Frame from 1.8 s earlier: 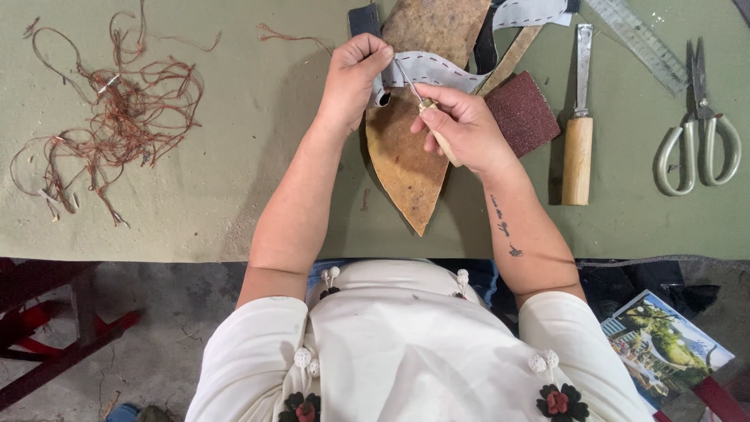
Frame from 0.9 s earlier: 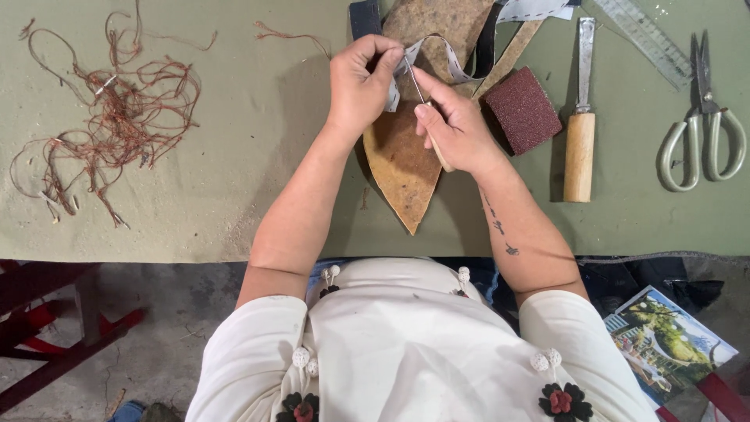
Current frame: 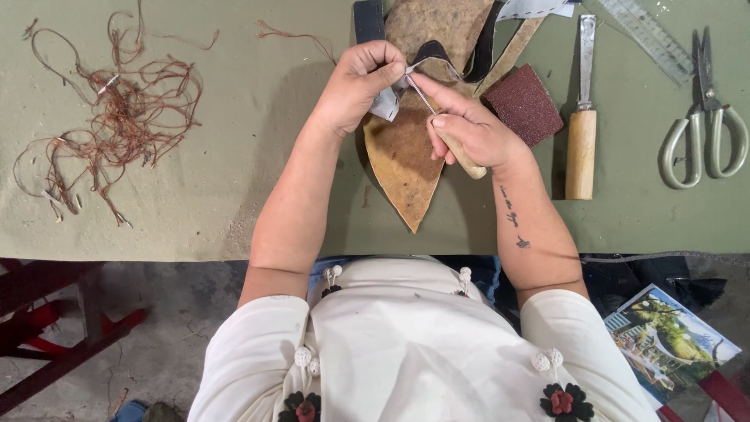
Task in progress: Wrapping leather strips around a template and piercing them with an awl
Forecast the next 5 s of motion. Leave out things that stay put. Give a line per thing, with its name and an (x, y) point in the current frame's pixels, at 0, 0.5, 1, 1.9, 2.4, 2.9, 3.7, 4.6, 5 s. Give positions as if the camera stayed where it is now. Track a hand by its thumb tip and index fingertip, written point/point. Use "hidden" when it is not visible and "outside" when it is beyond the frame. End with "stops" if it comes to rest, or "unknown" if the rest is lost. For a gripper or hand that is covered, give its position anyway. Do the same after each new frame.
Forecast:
wooden-handled awl: (441, 125) (427, 96) (436, 88) (462, 79) (471, 72) (466, 72) (429, 90) (431, 88) (435, 85)
black and grey stitched leather strip: (434, 52) (433, 33) (449, 53) (467, 37) (476, 29) (475, 29) (440, 51) stops
left hand: (406, 66)/(400, 76) (397, 50)/(399, 51) (419, 68)/(422, 72) (386, 55)/(396, 58) (200, 23)/outside (434, 98)/(441, 71) (345, 79)/(348, 46) (402, 74)/(410, 68) (414, 66)/(417, 52)
right hand: (435, 120)/(414, 76) (421, 102)/(414, 72) (429, 96)/(424, 73) (455, 76)/(452, 57) (464, 67)/(463, 49) (456, 69)/(454, 54) (420, 97)/(420, 73) (424, 97)/(423, 73) (429, 93)/(432, 66)

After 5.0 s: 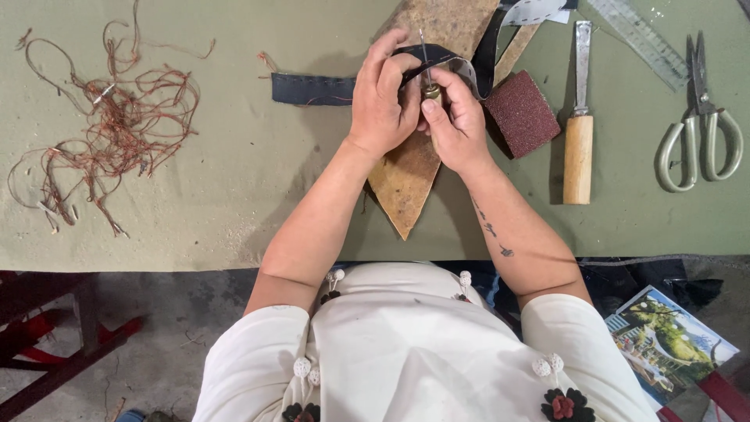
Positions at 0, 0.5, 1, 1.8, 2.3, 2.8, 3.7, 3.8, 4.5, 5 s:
wooden-handled awl: (431, 93) (428, 97) (427, 99) (423, 102) (421, 104) (422, 112) stops
black and grey stitched leather strip: (436, 55) (442, 67) (441, 69) (433, 60) (425, 52) (427, 59) (418, 46) (418, 45) (429, 52) (425, 51)
left hand: (411, 74)/(413, 61) (413, 72)/(414, 63) (414, 72)/(418, 65) (400, 55)/(401, 67) (390, 47)/(389, 60) (392, 49)/(390, 61) (382, 47)/(383, 60) (384, 45)/(383, 60) (394, 51)/(395, 64) (393, 56)/(393, 67)
right hand: (426, 101)/(429, 74) (421, 104)/(419, 78) (424, 105)/(420, 81) (417, 102)/(415, 64) (415, 109)/(411, 71) (417, 116)/(412, 79) (415, 116)/(408, 78) (417, 116)/(409, 78) (412, 118)/(408, 82) (412, 117)/(405, 76)

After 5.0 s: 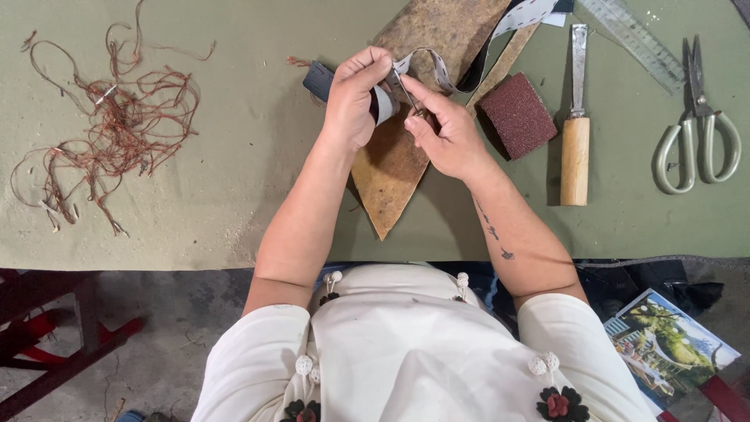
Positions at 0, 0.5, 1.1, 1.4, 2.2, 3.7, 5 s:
wooden-handled awl: (418, 114) (422, 115) (424, 118) (426, 118) (422, 117) (439, 111) (473, 85)
black and grey stitched leather strip: (422, 53) (423, 55) (424, 72) (426, 70) (429, 64) (428, 59) (434, 53)
left hand: (390, 58)/(390, 68) (393, 61)/(391, 70) (394, 71)/(393, 81) (396, 69)/(394, 78) (394, 58)/(392, 71) (396, 64)/(401, 66) (404, 62)/(409, 62)
right hand: (410, 118)/(402, 78) (414, 120)/(403, 78) (416, 125)/(406, 89) (418, 125)/(407, 87) (417, 121)/(407, 84) (445, 97)/(425, 80) (482, 76)/(479, 41)

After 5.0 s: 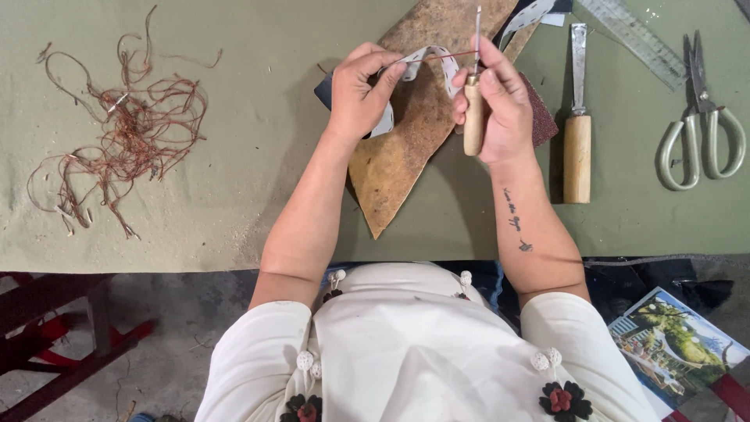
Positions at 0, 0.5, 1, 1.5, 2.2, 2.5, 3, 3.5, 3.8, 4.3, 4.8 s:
wooden-handled awl: (473, 84) (568, 69) (617, 73) (499, 96) (425, 110) (421, 114) (420, 119) (538, 86) (577, 82) (464, 92) (428, 104)
black and grey stitched leather strip: (434, 54) (433, 52) (427, 55) (429, 56) (416, 67) (409, 67) (408, 78) (419, 63) (424, 66) (422, 61) (415, 63)
left hand: (404, 63)/(410, 63) (395, 56)/(399, 61) (384, 53)/(393, 58) (375, 57)/(392, 52) (388, 68)/(405, 44) (390, 81)/(397, 53) (401, 68)/(409, 59) (398, 67)/(405, 70) (401, 67)/(407, 60) (396, 65)/(393, 56) (392, 71)/(389, 67)
right hand: (482, 75)/(478, 41) (601, 42)/(604, 11) (655, 57)/(662, 35) (507, 57)/(559, 31) (395, 115)/(440, 48) (392, 117)/(435, 49) (387, 124)/(434, 53) (568, 57)/(558, 4) (632, 47)/(600, 31) (450, 84)/(471, 34) (417, 108)/(417, 63)

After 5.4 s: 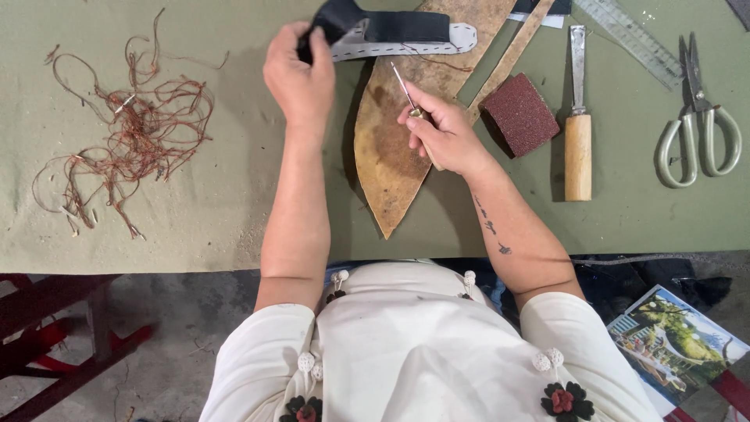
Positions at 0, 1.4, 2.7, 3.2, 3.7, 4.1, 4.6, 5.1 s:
wooden-handled awl: (417, 115) (414, 119) (414, 115) (420, 110) (412, 112) (412, 113) (419, 114) (428, 104)
black and grey stitched leather strip: (337, 21) (382, 39) (386, 41) (394, 45) (387, 39) (386, 37) (388, 37) (397, 35)
left hand: (313, 34)/(314, 30) (379, 77)/(395, 68) (401, 72)/(404, 76) (412, 79)/(417, 82) (386, 54)/(384, 70) (391, 56)/(392, 62) (400, 74)/(398, 64) (394, 74)/(396, 77)
right hand: (411, 122)/(405, 81) (409, 119)/(402, 84) (409, 117)/(404, 83) (411, 112)/(407, 90) (407, 120)/(402, 93) (409, 119)/(402, 93) (418, 108)/(406, 88) (417, 106)/(417, 80)

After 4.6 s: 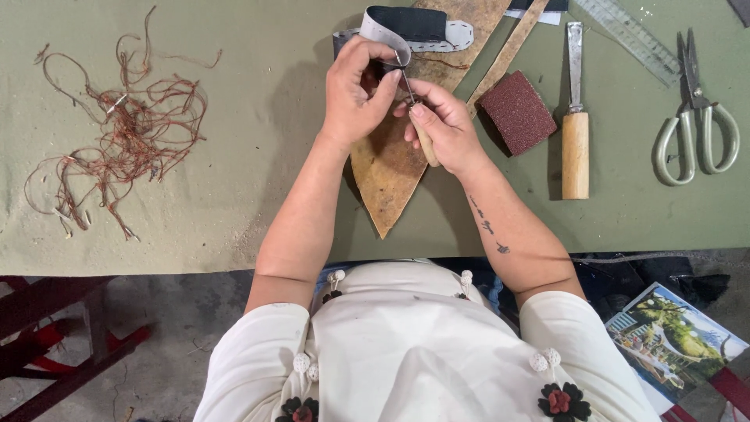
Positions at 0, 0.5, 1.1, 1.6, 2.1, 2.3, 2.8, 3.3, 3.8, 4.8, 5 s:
left hand: (394, 71)/(392, 61) (389, 71)/(391, 74) (369, 71)/(375, 59) (399, 68)/(407, 64) (387, 51)/(392, 49) (389, 57)/(391, 57) (376, 51)/(369, 61) (391, 83)/(398, 52) (401, 82)/(405, 78) (384, 54)/(387, 68) (389, 57)/(390, 52)

